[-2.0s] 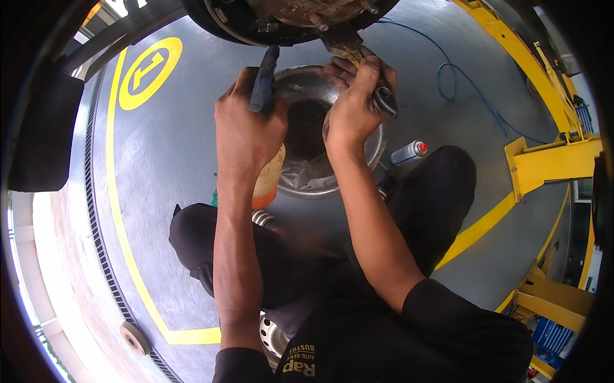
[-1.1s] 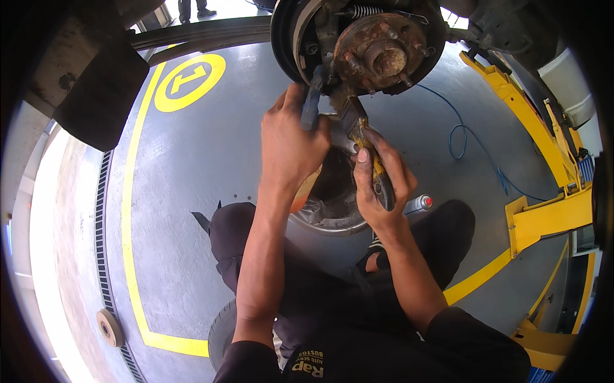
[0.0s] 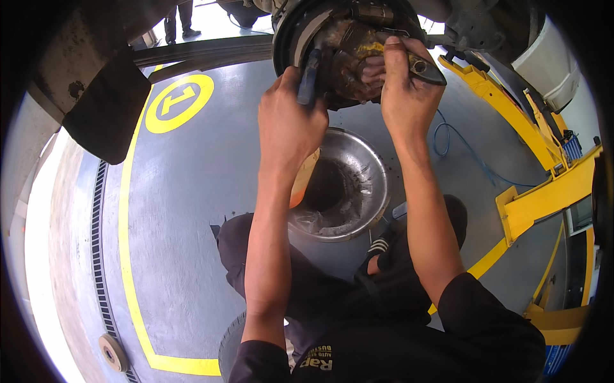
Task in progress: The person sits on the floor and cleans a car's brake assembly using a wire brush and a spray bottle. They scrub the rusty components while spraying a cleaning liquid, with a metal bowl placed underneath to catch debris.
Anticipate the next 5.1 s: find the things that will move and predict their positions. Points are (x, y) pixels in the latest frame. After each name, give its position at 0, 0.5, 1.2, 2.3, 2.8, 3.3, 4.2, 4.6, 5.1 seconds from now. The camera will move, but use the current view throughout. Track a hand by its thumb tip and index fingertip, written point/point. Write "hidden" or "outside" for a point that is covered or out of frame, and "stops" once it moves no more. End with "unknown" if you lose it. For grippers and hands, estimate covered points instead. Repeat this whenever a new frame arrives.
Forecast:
spray bottle with orange liquid: (303, 153) (301, 155) (301, 166) (294, 160) (297, 170) (295, 178) (296, 182) (293, 180) (301, 189)
brush with yellow and black handle: (382, 50) (391, 40) (343, 67) (359, 64) (353, 125) (346, 101) (360, 121) (343, 121) (371, 123)
left hand: (318, 97)/(305, 84) (313, 102)/(304, 85) (309, 118)/(300, 97) (297, 118)/(291, 102) (300, 126)/(294, 110) (297, 130)/(293, 116) (301, 135)/(295, 121) (299, 139)/(294, 128) (308, 142)/(302, 132)
right hand: (379, 46)/(373, 53) (390, 31)/(375, 35) (332, 77)/(335, 69) (346, 73)/(347, 70) (348, 123)/(348, 112) (340, 110)/(338, 96) (350, 125)/(346, 114) (341, 126)/(335, 115) (360, 127)/(354, 118)

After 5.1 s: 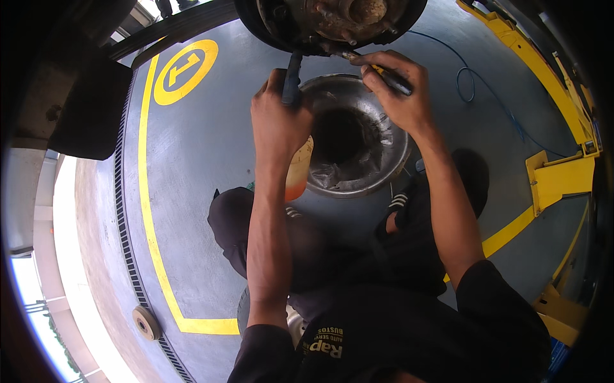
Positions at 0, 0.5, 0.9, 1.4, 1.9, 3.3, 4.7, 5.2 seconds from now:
spray bottle with orange liquid: (296, 146) (289, 138) (284, 140) (286, 145) (286, 147) (290, 135) (310, 132) (309, 133)
brush with yellow and black handle: (369, 65) (324, 59) (333, 62) (323, 65) (338, 80) (323, 57) (383, 41) (386, 39)
left hand: (299, 93)/(290, 83) (290, 92)/(283, 80) (285, 96)/(276, 80) (289, 97)/(279, 82) (287, 99)/(279, 77) (290, 92)/(283, 70) (316, 85)/(310, 57) (315, 85)/(309, 62)
right hand: (357, 72)/(349, 61) (328, 68)/(318, 57) (320, 70)/(315, 52) (317, 81)/(313, 61) (330, 86)/(327, 69) (312, 54)/(309, 40) (366, 42)/(367, 36) (376, 27)/(372, 31)

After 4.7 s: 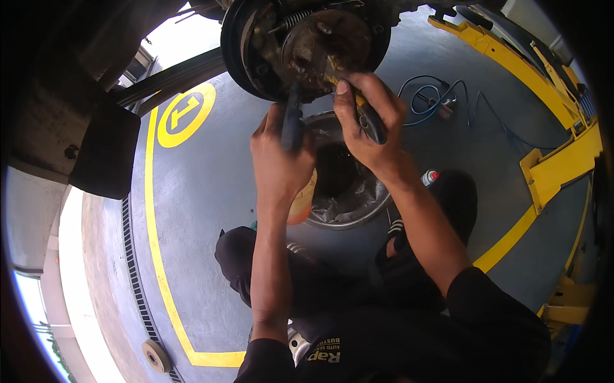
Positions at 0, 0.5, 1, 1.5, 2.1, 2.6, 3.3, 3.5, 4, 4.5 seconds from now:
spray bottle with orange liquid: (298, 175) (297, 175) (303, 165) (305, 159) (308, 178) (320, 175) (291, 190) (297, 192) (312, 181) (310, 178)
brush with yellow and black handle: (349, 89) (351, 87) (403, 56) (379, 63) (366, 75) (376, 100) (399, 103) (356, 109) (370, 137) (354, 117)
left hand: (300, 133)/(293, 108) (300, 134)/(293, 113) (315, 107)/(307, 77) (317, 100)/(307, 68) (312, 130)/(308, 106) (328, 126)/(322, 112) (293, 158)/(285, 144) (298, 159)/(293, 145) (313, 147)/(310, 123) (308, 143)/(304, 136)
right hand: (335, 93)/(336, 87) (342, 78)/(340, 82) (398, 44)/(394, 49) (367, 66)/(372, 66) (366, 82)/(362, 65) (375, 100)/(374, 100) (401, 100)/(396, 99) (363, 106)/(361, 105) (385, 128)/(369, 133) (359, 118)/(357, 116)

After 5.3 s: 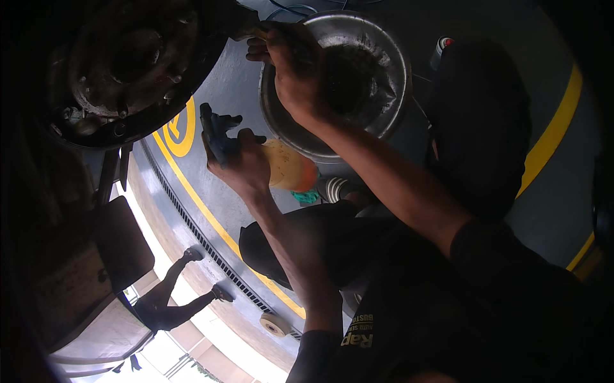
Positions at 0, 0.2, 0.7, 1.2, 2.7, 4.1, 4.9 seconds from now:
spray bottle with orange liquid: (269, 160) (268, 164) (268, 168) (259, 177) (266, 165) (272, 160) (275, 161)
brush with yellow and black handle: (269, 34) (247, 77) (238, 79) (261, 59) (249, 68) (255, 58) outside
left hand: (243, 133)/(233, 116) (241, 138)/(225, 120) (241, 140)/(237, 126) (234, 154)/(233, 140) (241, 136)/(248, 139) (243, 134)/(209, 103) (249, 141)/(216, 107)
right hand: (258, 50)/(254, 44) (253, 83)/(247, 74) (246, 71)/(242, 69) (268, 58)/(255, 55) (257, 86)/(244, 65) (257, 70)/(247, 58) (237, 14)/(228, 3)

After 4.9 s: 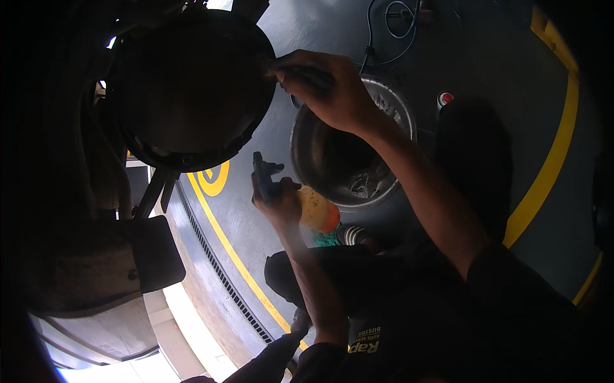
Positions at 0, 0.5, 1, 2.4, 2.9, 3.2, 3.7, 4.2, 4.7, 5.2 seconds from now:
spray bottle with orange liquid: (302, 202) (306, 184) (328, 128) (321, 180) (319, 198) (293, 201) (269, 194) (243, 200) (234, 203) (233, 203)
brush with yellow and black handle: (288, 73) (286, 66) (343, 32) (272, 70) (280, 68) (346, 73) (309, 148) (235, 129) (149, 116) (144, 63)
left hand: (283, 184)/(259, 154) (284, 157)/(262, 124) (286, 101)/(258, 92) (292, 157)/(250, 135) (294, 177)/(256, 154) (270, 176)/(243, 160) (251, 164)/(231, 157) (226, 168)/(203, 154) (202, 160)/(185, 146) (204, 165)/(188, 153)
right hand: (284, 90)/(278, 80) (279, 79)/(274, 70) (358, 33)/(344, 29) (256, 78)/(259, 71) (277, 77)/(271, 72) (363, 76)/(353, 69) (321, 159)/(315, 141) (239, 147)/(242, 111) (140, 111)/(140, 94) (142, 68)/(143, 59)

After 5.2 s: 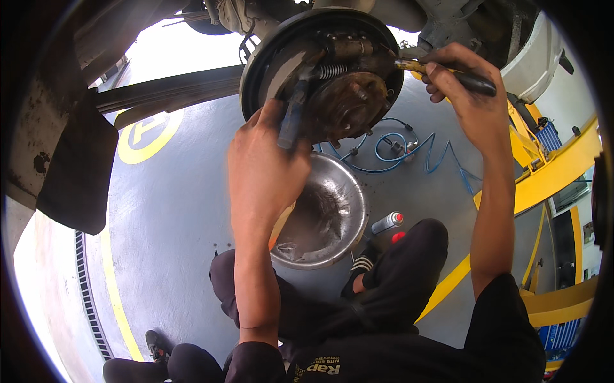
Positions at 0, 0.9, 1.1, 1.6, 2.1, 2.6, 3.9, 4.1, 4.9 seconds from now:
spray bottle with orange liquid: (280, 196) (289, 191) (284, 192) (268, 200) (280, 175) (271, 186) (234, 168) (247, 164) (266, 125)
brush with yellow and black handle: (422, 69) (383, 89) (408, 71) (395, 54) (422, 77) (435, 84) (384, 34) (370, 45) (407, 51)
left hand: (293, 140)/(283, 113) (313, 126)/(302, 100) (309, 125)/(302, 91) (302, 125)/(294, 89) (335, 100)/(319, 72) (310, 107)/(294, 80) (276, 79)/(263, 71) (296, 71)/(277, 64) (324, 46)/(307, 33)
right hand: (423, 71)/(418, 63) (386, 93)/(384, 85) (402, 74)/(398, 70) (408, 49)/(406, 53) (419, 71)/(419, 72) (436, 80)/(434, 78) (383, 38)/(384, 29) (377, 45)/(379, 33) (398, 45)/(398, 40)

